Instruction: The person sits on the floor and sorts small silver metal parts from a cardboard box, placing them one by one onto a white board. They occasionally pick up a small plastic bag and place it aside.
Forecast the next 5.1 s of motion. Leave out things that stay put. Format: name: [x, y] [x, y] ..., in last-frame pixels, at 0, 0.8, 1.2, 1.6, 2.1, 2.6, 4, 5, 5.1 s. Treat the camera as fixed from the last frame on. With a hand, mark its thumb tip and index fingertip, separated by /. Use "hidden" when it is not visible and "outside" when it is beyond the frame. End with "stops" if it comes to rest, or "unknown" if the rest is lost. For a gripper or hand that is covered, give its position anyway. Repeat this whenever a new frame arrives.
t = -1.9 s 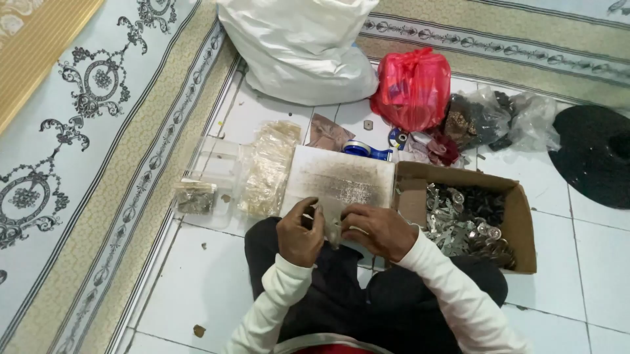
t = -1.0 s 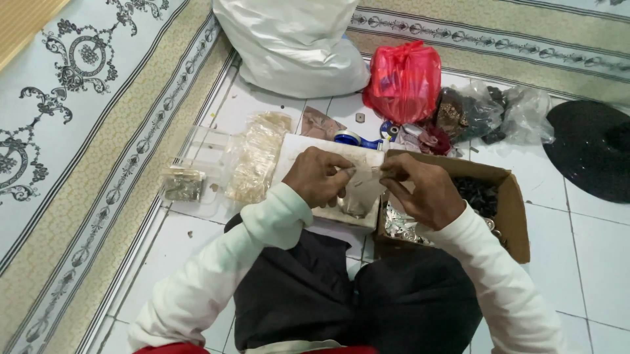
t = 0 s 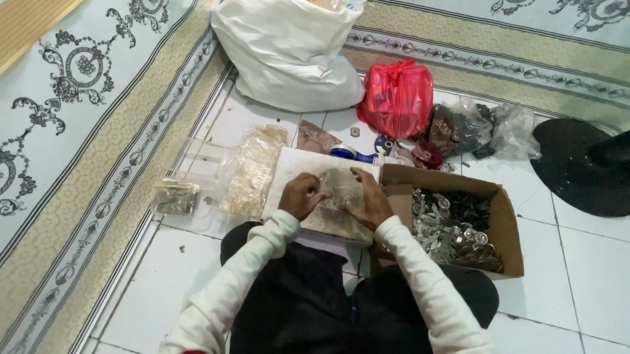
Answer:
small clear plastic bag of metal parts: [338, 189] [332, 222] [325, 217] [327, 217] [328, 201] [330, 198] stops
left hand: [327, 195]/[318, 190] [324, 204]/[327, 183] [319, 199]/[323, 179] [307, 230]/[318, 217] [312, 226]/[309, 228] [318, 218]/[305, 224] [314, 218]/[317, 218] [319, 213]/[311, 210] [319, 213]/[311, 209]
right hand: [347, 204]/[350, 167] [339, 201]/[335, 182] [333, 201]/[331, 181] [352, 243]/[332, 220] [345, 227]/[346, 229] [340, 225]/[348, 220] [337, 218]/[338, 215] [338, 215]/[337, 208] [339, 215]/[336, 208]

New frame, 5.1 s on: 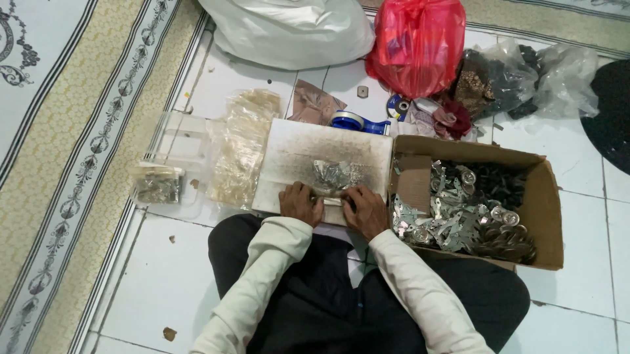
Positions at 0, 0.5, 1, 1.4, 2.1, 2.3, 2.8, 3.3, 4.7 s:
left hand: [321, 200]/[311, 195] [320, 203]/[319, 200] [322, 189]/[319, 185] [321, 184]/[319, 179] [341, 206]/[343, 189] stops
right hand: [344, 203]/[341, 196] [342, 204]/[340, 200] [341, 189]/[344, 188] [345, 184]/[348, 183] [377, 142]/[377, 144] [385, 122]/[385, 120] [380, 127]/[381, 128] [383, 128]/[392, 135] [394, 135]/[394, 125]

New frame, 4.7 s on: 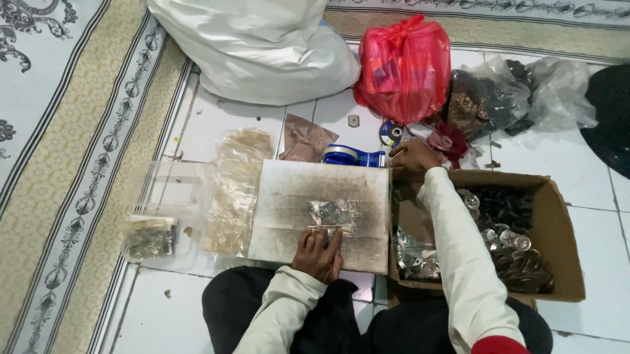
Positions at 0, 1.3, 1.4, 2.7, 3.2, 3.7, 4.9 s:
small clear plastic bag of metal parts: [332, 214] [321, 219] [320, 219] [330, 219] [339, 220] [329, 261] [140, 249]
left hand: [338, 250]/[339, 232] [340, 252]/[337, 238] [341, 252]/[335, 246] [334, 244]/[333, 232] [337, 229]/[335, 228] [317, 265]/[296, 247] [155, 257]/[157, 258]
right hand: [390, 164]/[389, 154] [339, 223]/[313, 190] [339, 225]/[313, 194] [370, 247]/[377, 235] [367, 253]/[375, 234] [354, 253]/[354, 252] [156, 236]/[153, 231]

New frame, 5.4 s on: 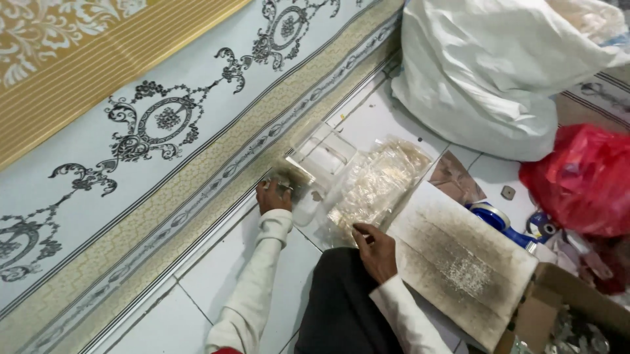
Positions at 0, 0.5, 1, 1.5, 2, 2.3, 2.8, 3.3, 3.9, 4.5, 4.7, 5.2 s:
flat silver metal part: hidden hidden hidden hidden hidden hidden hidden hidden [552, 314] [530, 326] [532, 327] [454, 260]
flat silver metal part: hidden hidden hidden hidden hidden hidden hidden hidden [548, 337] [546, 334] [539, 339] [491, 296]
left hand: [288, 192]/[278, 181] [389, 249]/[391, 243] [480, 320]/[484, 316] [511, 330]/[514, 332] [510, 348]/[518, 343] [506, 339]/[510, 341] [512, 341]/[514, 345] [565, 347]/[560, 340] [555, 316]/[555, 321] [529, 331]/[533, 319] [534, 334]/[532, 315] [452, 261]/[452, 254]
right hand: [355, 232]/[355, 225] [449, 321]/[445, 312] [507, 343]/[504, 332] outside outside outside outside [563, 349]/[567, 350] [552, 341]/[554, 333] [556, 340]/[555, 332] [556, 338]/[555, 330] [505, 295]/[508, 283]

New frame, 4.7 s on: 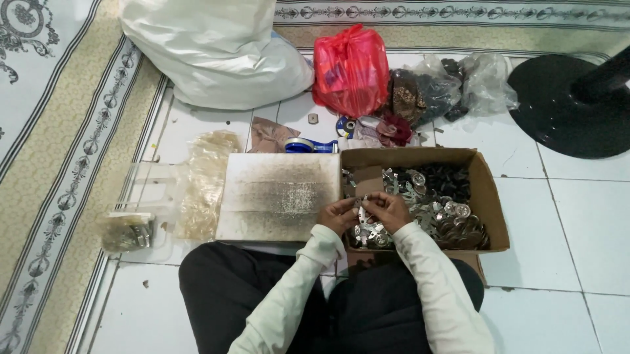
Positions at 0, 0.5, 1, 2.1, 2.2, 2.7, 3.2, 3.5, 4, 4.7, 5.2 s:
flat silver metal part: [353, 206] [289, 198] [245, 176] hidden hidden [243, 177] stops
flat silver metal part: [362, 211] [321, 206] [258, 175] hidden hidden [249, 174] stops
left hand: [360, 210]/[356, 198] [292, 200]/[290, 194] [244, 176]/[243, 171] [252, 187]/[250, 174] [266, 192]/[267, 177] [409, 232]/[405, 228] [406, 227]/[408, 221] [402, 229]/[401, 228] [404, 226]/[403, 220] [390, 198]/[389, 197] [401, 211]/[399, 206]
right hand: [363, 203]/[364, 198] [321, 199]/[323, 189] [258, 168]/[264, 159] [270, 179]/[270, 174] [308, 180]/[303, 174] [426, 233]/[415, 217] [418, 234]/[411, 220] [419, 234]/[415, 225] [418, 230]/[415, 219] [420, 211]/[418, 205] [423, 198]/[425, 193]

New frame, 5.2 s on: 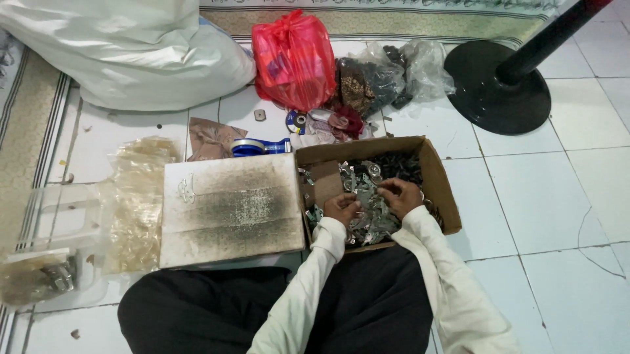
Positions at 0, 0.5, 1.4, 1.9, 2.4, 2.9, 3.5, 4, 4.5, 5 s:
flat silver metal part: [356, 204] [306, 193] [207, 183] [204, 180] [208, 181] [200, 182] stops
flat silver metal part: [368, 192] [347, 192] [222, 183] [219, 180] [217, 179] [214, 178] [226, 177] [223, 177] [221, 182] [214, 181]
left hand: [359, 202]/[357, 198] [311, 203]/[306, 199] [209, 186]/[209, 183] [208, 185]/[208, 182] [210, 195]/[209, 195] [209, 195]/[209, 194] [220, 195]/[214, 192] [210, 194]/[206, 191] [208, 195]/[204, 196] [207, 197]/[202, 191]
right hand: [380, 188]/[381, 183] [345, 194]/[349, 179] [223, 181]/[224, 176] [219, 177]/[225, 172] [219, 177]/[225, 173] [216, 172]/[220, 167] [234, 172]/[236, 164] [220, 182]/[235, 172] [232, 182]/[235, 176] [226, 188]/[221, 184]

